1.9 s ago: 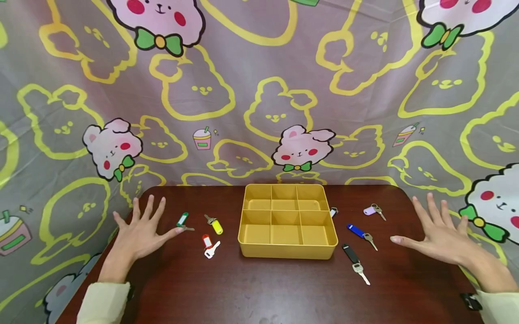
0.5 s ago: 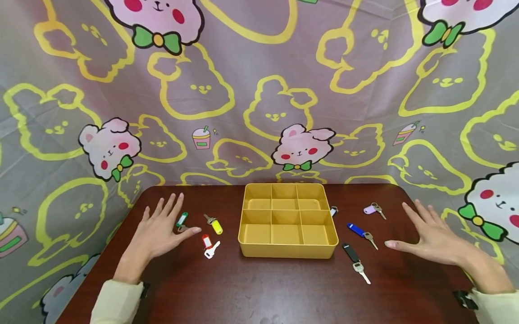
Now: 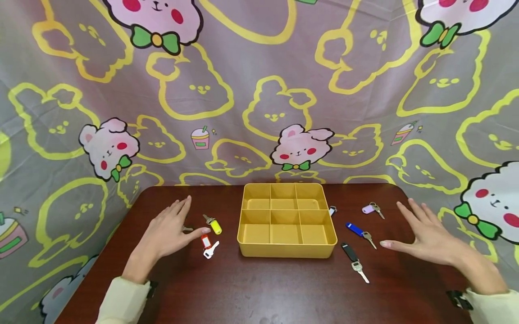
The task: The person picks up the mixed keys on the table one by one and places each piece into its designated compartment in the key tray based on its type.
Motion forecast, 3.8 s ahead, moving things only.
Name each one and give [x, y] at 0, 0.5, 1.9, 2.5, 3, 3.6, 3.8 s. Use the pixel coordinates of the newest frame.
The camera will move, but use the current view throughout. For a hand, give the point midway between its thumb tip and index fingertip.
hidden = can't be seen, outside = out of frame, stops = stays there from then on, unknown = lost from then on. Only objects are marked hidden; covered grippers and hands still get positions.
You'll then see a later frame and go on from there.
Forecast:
left hand: [197, 213] [210, 219] [245, 223] [250, 225] [251, 225] [255, 223] [256, 223]
right hand: [394, 222] [391, 222] [372, 238] [365, 247] [359, 254] [355, 261] [353, 263]

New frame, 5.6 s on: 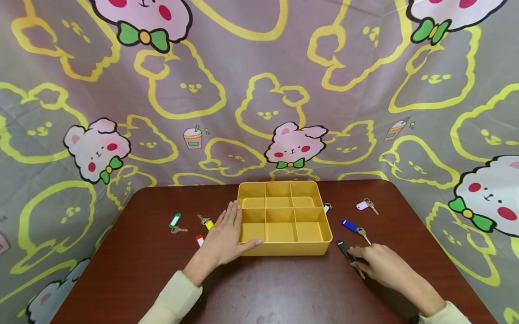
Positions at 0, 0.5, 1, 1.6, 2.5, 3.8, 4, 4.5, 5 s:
key with black tag: [349, 256] [349, 257] [351, 257] [352, 256] [358, 250] [349, 226] [348, 223] [345, 217] [343, 211]
right hand: [350, 261] [354, 266] [353, 264] [356, 258] [359, 242] [355, 218] [354, 216] [350, 210] [347, 204]

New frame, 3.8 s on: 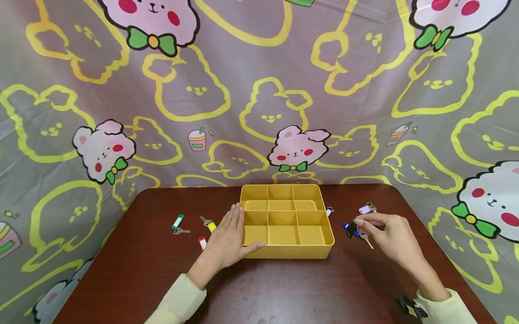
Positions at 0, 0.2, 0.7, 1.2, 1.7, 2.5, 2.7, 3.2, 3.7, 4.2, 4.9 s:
key with black tag: [351, 229] [351, 226] [347, 220] [345, 214] [341, 209] [332, 198] [328, 195] [321, 192] [319, 190] [315, 188] [313, 189]
right hand: [358, 221] [356, 219] [352, 213] [350, 206] [347, 201] [336, 189] [332, 186] [324, 181] [322, 178] [317, 177] [316, 180]

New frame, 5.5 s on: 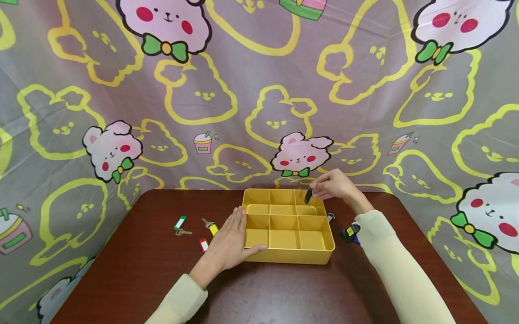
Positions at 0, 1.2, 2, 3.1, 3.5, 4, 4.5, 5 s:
key with black tag: [309, 195] [305, 198] [305, 210] stops
right hand: [312, 187] [308, 190] [309, 189] [316, 192] [321, 193] [330, 198] [338, 203] [346, 210]

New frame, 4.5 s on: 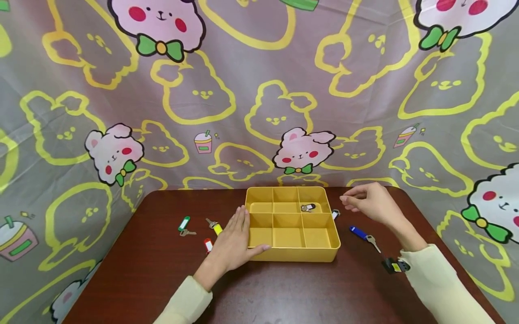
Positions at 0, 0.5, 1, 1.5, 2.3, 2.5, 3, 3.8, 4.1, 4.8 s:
right hand: [342, 200] [351, 207] [356, 221] [359, 227] [364, 236] [365, 238] [362, 239] [363, 239] [365, 241] [369, 245]

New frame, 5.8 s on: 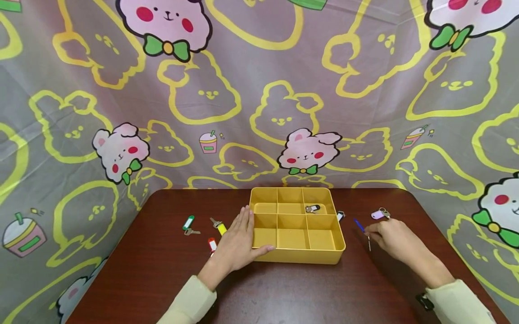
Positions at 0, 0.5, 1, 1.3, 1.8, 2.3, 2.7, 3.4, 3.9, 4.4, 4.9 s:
key with blue tag: [364, 231] [360, 229] [358, 232] [353, 220] [349, 218] [341, 211] [338, 207] [331, 209] [329, 210] [323, 213] [319, 220]
right hand: [368, 236] [363, 231] [361, 223] [360, 218] [355, 210] [348, 204] [343, 198] [335, 199] [333, 201] [326, 206] [322, 213]

